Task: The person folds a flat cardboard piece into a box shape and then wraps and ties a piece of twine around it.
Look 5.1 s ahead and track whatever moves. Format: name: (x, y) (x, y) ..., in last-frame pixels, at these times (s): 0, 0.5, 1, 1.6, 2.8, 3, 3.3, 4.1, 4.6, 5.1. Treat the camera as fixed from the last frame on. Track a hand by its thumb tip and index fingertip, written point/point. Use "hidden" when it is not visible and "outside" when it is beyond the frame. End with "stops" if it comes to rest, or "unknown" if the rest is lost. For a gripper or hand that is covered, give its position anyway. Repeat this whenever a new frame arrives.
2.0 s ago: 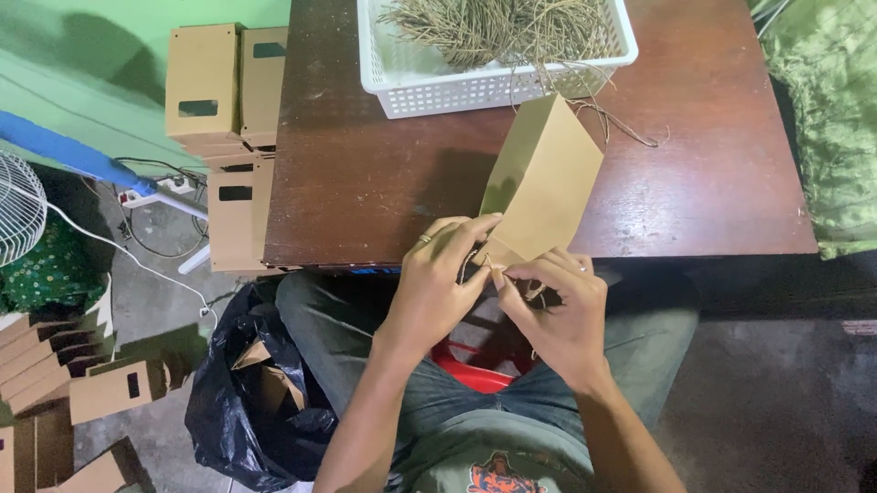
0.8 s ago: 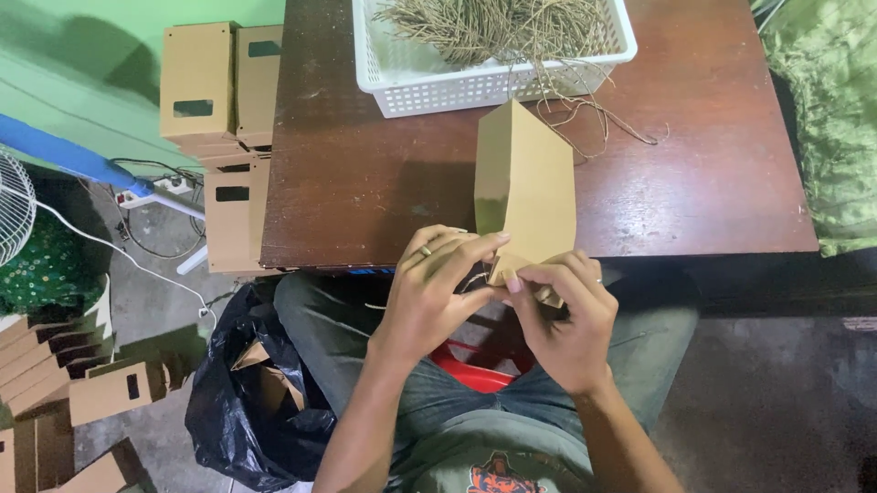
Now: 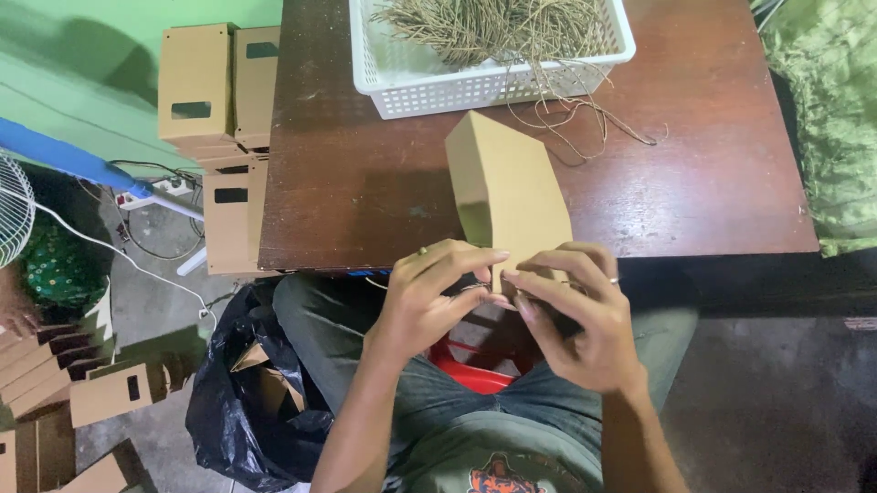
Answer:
brown cardboard box: (510, 196) (524, 226) (552, 278) (567, 271) (512, 149) (506, 140) (514, 143) (553, 176) (562, 182) (577, 177)
piece of twine: (486, 292) (536, 268) (531, 305) (520, 262) (495, 232) (506, 217) (501, 217) (633, 226) (618, 228) (655, 194)
left hand: (505, 293)/(505, 255) (476, 267)/(474, 260) (466, 289)/(461, 269) (424, 271)/(438, 276) (488, 296)/(507, 295) (520, 283)/(537, 283) (540, 306)/(562, 312) (534, 233)/(524, 181) (531, 245)/(497, 225) (579, 221)/(549, 179)
right hand: (519, 297)/(511, 279) (543, 269)/(626, 217) (577, 296)/(592, 236) (644, 257)/(621, 222) (572, 163)/(624, 124) (539, 246)/(548, 240) (536, 289)/(521, 270) (742, 254)/(732, 230) (731, 219)/(737, 227) (766, 210)/(761, 224)

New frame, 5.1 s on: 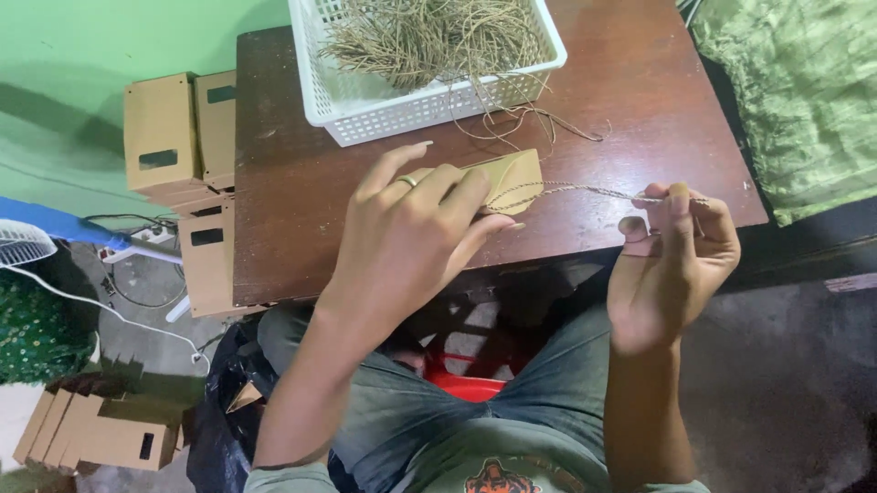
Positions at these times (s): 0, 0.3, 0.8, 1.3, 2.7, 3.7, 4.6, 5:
brown cardboard box: (502, 182) (513, 180) (489, 160) (472, 178) (476, 168) (472, 175) (515, 175) (531, 180)
piece of twine: (582, 189) (615, 179) (558, 168) (555, 191) (569, 219) (571, 228) (625, 157) (652, 140)
left hand: (511, 222)/(476, 187) (530, 211)/(502, 183) (553, 224)/(586, 170) (556, 231)/(576, 203) (536, 223)/(544, 220) (539, 231)/(541, 232) (543, 198)/(513, 127) (494, 160)/(505, 157)
right hand: (678, 192)/(677, 205) (687, 187)/(689, 196) (604, 214)/(609, 207) (598, 226)/(602, 213) (621, 224)/(603, 221) (592, 233)/(608, 219) (732, 164)/(718, 174) (766, 161)/(747, 175)

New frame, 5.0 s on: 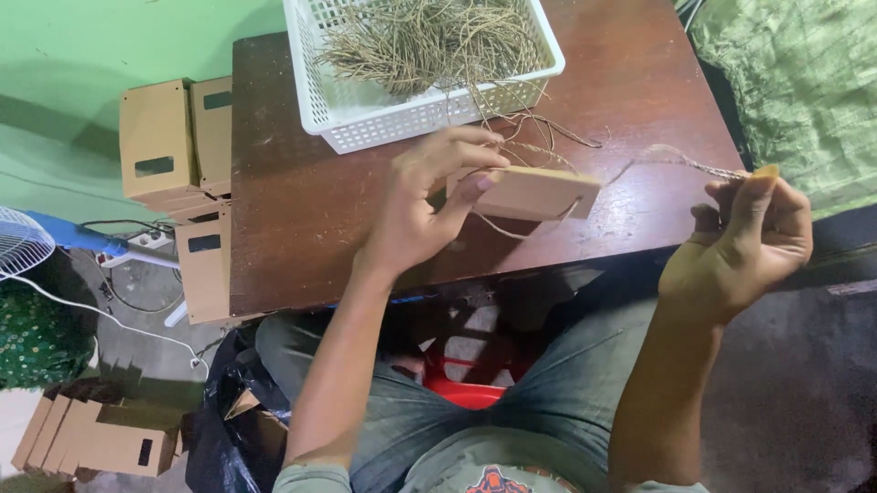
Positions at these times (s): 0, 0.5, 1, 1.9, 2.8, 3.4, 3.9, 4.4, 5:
brown cardboard box: (528, 194) (518, 193) (512, 201) (476, 229) (480, 218) (480, 225) (481, 222) (481, 227) (513, 212)
piece of twine: (651, 151) (651, 189) (650, 183) (650, 200) (641, 178) (639, 184) (639, 178) (615, 183) (609, 181)
left hand: (490, 174)/(501, 171) (491, 203)/(489, 159) (480, 171)/(462, 151) (438, 222)/(428, 196) (435, 191)/(437, 185) (433, 196)/(432, 207) (437, 192)/(436, 197) (439, 205)/(456, 162) (542, 227)/(499, 180)
right hand: (767, 174)/(748, 187) (802, 184)/(793, 192) (824, 196)/(816, 204) (859, 185)/(854, 185) (822, 182)/(822, 173) (820, 185)/(807, 179) (815, 175)/(807, 174) (750, 170)/(736, 169) (698, 171)/(691, 180)

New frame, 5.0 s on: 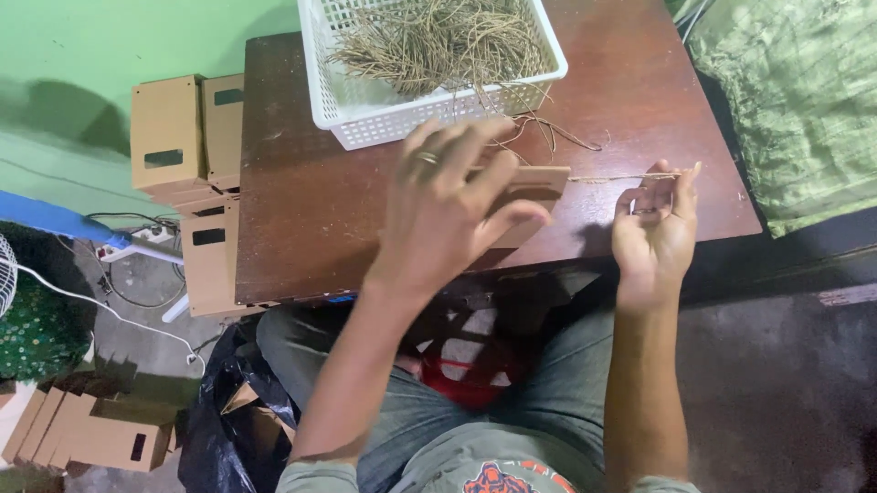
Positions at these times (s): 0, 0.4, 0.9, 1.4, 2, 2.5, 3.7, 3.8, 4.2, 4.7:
brown cardboard box: (521, 196) (534, 204) (540, 207) (537, 206) (535, 204) (490, 195) (448, 248) (462, 257) (439, 240) (410, 250)
piece of twine: (610, 178) (635, 172) (645, 182) (657, 183) (656, 192) (620, 199) (604, 196) (604, 200) (571, 180) (568, 205)
left hand: (548, 210)/(508, 166) (540, 193)/(547, 141) (523, 177)/(543, 190) (499, 177)/(525, 194) (504, 178)/(533, 190) (493, 181)/(504, 175) (500, 188)/(513, 182) (503, 197)/(510, 192) (476, 183)/(471, 173) (432, 177)/(428, 164)
right hand: (695, 168)/(688, 178) (735, 164)/(740, 165) (765, 168)/(768, 169) (844, 182)/(839, 178) (844, 203)/(846, 225) (742, 208)/(753, 214) (737, 219)/(714, 226) (739, 212)/(714, 217) (675, 184)/(667, 196) (633, 195)/(627, 207)

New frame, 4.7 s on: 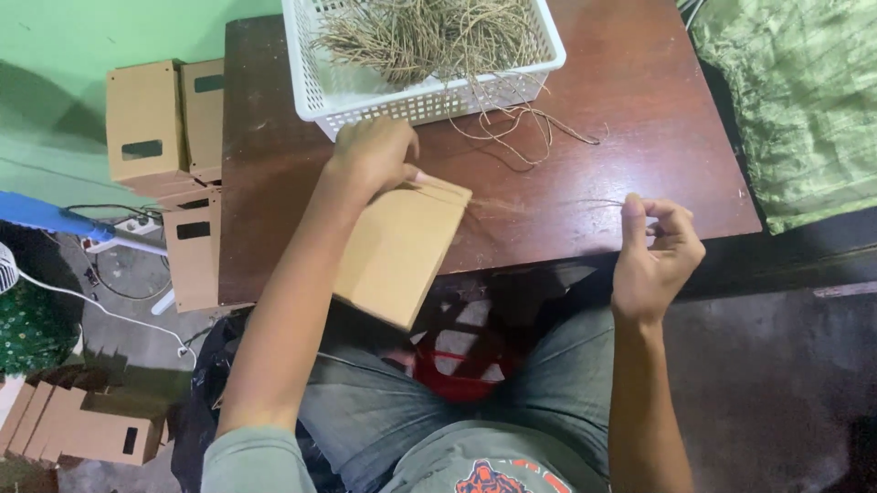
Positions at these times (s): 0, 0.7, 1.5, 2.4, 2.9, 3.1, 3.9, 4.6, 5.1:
brown cardboard box: (397, 249) (379, 235) (379, 235) (379, 235) (379, 235) (379, 235) (397, 267) (408, 267) (407, 260)
piece of twine: (562, 205) (570, 228) (571, 226) (574, 229) (575, 239) (575, 239) (563, 231) (574, 221) (572, 214)
left hand: (420, 173)/(416, 159) (574, 237)/(576, 227) (570, 236)/(574, 223) (563, 239)/(569, 232) (567, 247)/(575, 239) (565, 242)/(572, 235) (475, 215)/(462, 213) (490, 220)/(448, 210) (480, 210)/(454, 209)
right hand: (630, 196)/(623, 209) (585, 216)/(582, 229) (580, 226)/(576, 223) (597, 224)/(593, 213) (583, 226)/(583, 229) (586, 227)/(586, 233) (651, 231)/(658, 242) (672, 219)/(675, 227) (668, 219)/(669, 229)

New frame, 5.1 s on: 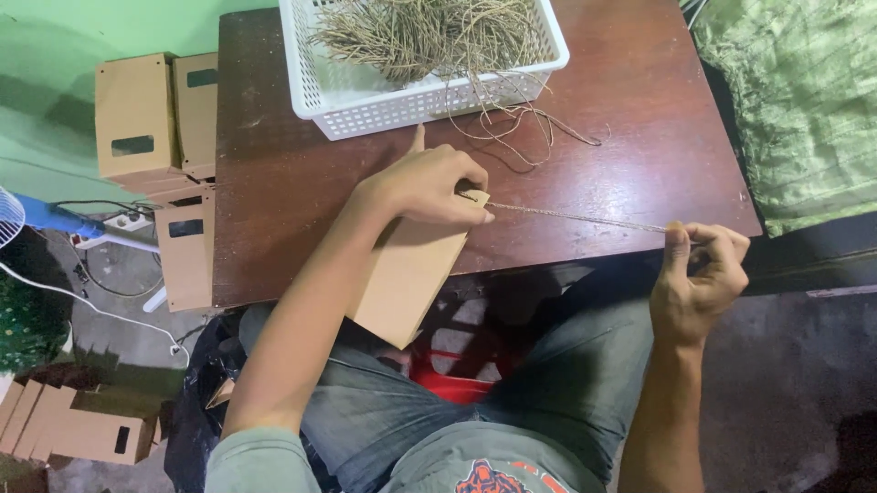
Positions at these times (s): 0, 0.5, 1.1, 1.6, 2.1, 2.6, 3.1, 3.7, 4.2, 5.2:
brown cardboard box: (411, 267) (413, 264) (393, 232) (393, 232) (393, 232) (393, 232) (393, 232) (393, 232) (374, 223) (385, 213)
piece of twine: (575, 218) (570, 218) (588, 233) (620, 227) (621, 229) (624, 234) (620, 232) (614, 236) (570, 223) (576, 233)
left hand: (484, 213)/(457, 212) (476, 204)/(459, 203) (559, 246)/(579, 181) (614, 230)/(615, 228) (614, 229)/(613, 229) (613, 233)/(615, 232) (610, 235)/(614, 234) (601, 241)/(602, 230) (487, 228)/(474, 209) (539, 247)/(549, 185)
right hand: (674, 225)/(674, 235) (671, 232)/(670, 244) (649, 229)/(652, 243) (650, 223)/(623, 231) (636, 224)/(628, 220) (638, 222)/(619, 228) (633, 222)/(615, 229) (631, 221)/(619, 233) (670, 227)/(656, 239) (648, 230)/(638, 240)

